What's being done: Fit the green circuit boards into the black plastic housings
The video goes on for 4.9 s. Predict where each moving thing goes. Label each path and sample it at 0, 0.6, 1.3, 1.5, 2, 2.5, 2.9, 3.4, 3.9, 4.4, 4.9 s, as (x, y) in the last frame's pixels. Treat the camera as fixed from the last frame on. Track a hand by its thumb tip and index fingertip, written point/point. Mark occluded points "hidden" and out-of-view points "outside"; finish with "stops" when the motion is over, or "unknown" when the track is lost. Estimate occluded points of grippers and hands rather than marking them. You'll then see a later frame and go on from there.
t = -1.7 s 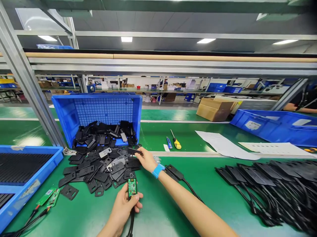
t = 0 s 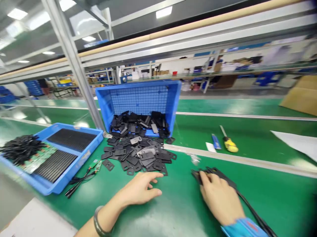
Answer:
green circuit board with cables in black housing base: (200, 178) (208, 178) stops
black plastic housing cover: (199, 177) (208, 178) stops
green circuit board with black cables: (98, 166) (120, 165) (176, 178) (175, 177) (172, 176) (167, 178) (164, 177) (161, 177) (161, 178) (161, 178) (165, 187)
black plastic housing base: hidden hidden hidden (136, 136) (164, 182) (164, 179) (162, 177) (159, 176) (160, 177) (159, 177) (163, 187)
left hand: (159, 192)/(163, 175) (114, 180)/(118, 173) (127, 133)/(126, 134) (138, 140)/(137, 141) (166, 176)/(169, 177) (169, 183)/(162, 169) (164, 173)/(163, 170) (162, 172)/(160, 170) (162, 173)/(160, 171) (163, 174)/(160, 171) (172, 189)/(171, 195)
right hand: (204, 182)/(200, 173) (166, 194)/(159, 185) (179, 182)/(175, 182) unknown

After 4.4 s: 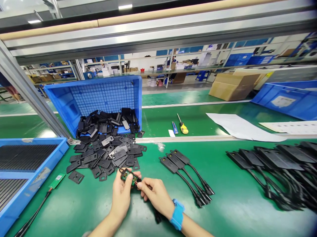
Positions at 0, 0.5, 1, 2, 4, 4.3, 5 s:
green circuit board with black cables: (131, 178) (136, 186) (137, 187) (135, 185) (136, 181) (136, 181) (132, 174)
black plastic housing base: (130, 178) (135, 185) (136, 186) (134, 185) (135, 180) (134, 180) (132, 173)
left hand: (132, 173)/(131, 170) (143, 185)/(143, 191) (142, 187)/(144, 192) (140, 186)/(142, 189) unknown
right hand: (137, 183)/(141, 195) (143, 182)/(139, 181) (142, 181)/(141, 184) (141, 181)/(138, 182) (136, 178)/(140, 177) (137, 178)/(140, 177) (144, 148)/(145, 146)

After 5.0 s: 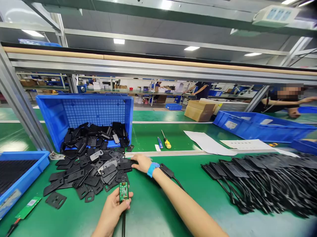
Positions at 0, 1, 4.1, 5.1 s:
green circuit board with black cables: (124, 192) (130, 197) (160, 179) (160, 179)
black plastic housing base: (124, 190) (129, 196) (160, 179) (160, 179)
black plastic housing cover: hidden (135, 197) (160, 179) (160, 179)
green circuit board with black cables: (29, 207) (29, 207) (129, 187) (128, 189)
black plastic housing base: hidden hidden (95, 158) (122, 191)
left hand: (132, 198)/(129, 187) (143, 217)/(139, 199) (95, 159)/(93, 162) (120, 191)/(119, 187)
right hand: (135, 163)/(135, 161) (137, 185)/(137, 185) (138, 190)/(130, 185) (137, 197)/(133, 191)

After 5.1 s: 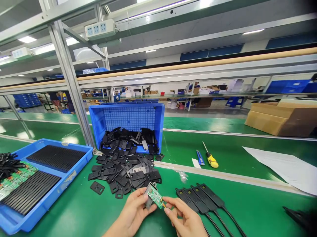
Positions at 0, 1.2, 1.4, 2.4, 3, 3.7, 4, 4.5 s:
green circuit board with black cables: (156, 196) (151, 204) (151, 203) (151, 203) (143, 201) (146, 204) (145, 197) (148, 196)
black plastic housing base: (149, 196) (150, 202) (150, 201) (149, 201) (142, 200) (145, 203) (145, 196) (148, 194)
left hand: (148, 195)/(147, 190) (152, 196)/(154, 194) (152, 196)/(154, 194) (152, 196)/(149, 193) (151, 197)/(150, 196) (153, 204)/(153, 202) (152, 195)/(150, 196) (156, 202)/(152, 192)
right hand: (166, 207)/(162, 200) (162, 215)/(153, 208) (160, 216)/(158, 208) (155, 210)/(160, 223) (146, 195)/(144, 196) (150, 197)/(150, 201) (170, 177)/(169, 179) (154, 177)/(149, 168)

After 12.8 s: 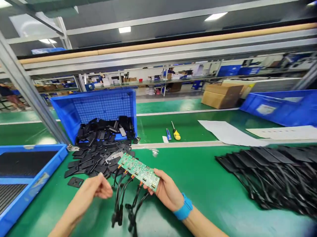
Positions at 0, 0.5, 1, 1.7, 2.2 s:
strip of joined green circuit boards with cables: (139, 171) (136, 175) (137, 178) (139, 178) (143, 184)
left hand: (107, 175)/(112, 181) (132, 175)/(133, 174) (133, 178)/(134, 185) (137, 179)/(138, 186) (136, 184)/(140, 183)
right hand: (150, 169)/(142, 173) (149, 171)/(143, 176) (147, 172)/(143, 176) (143, 174)/(142, 177) (149, 176)/(142, 180)

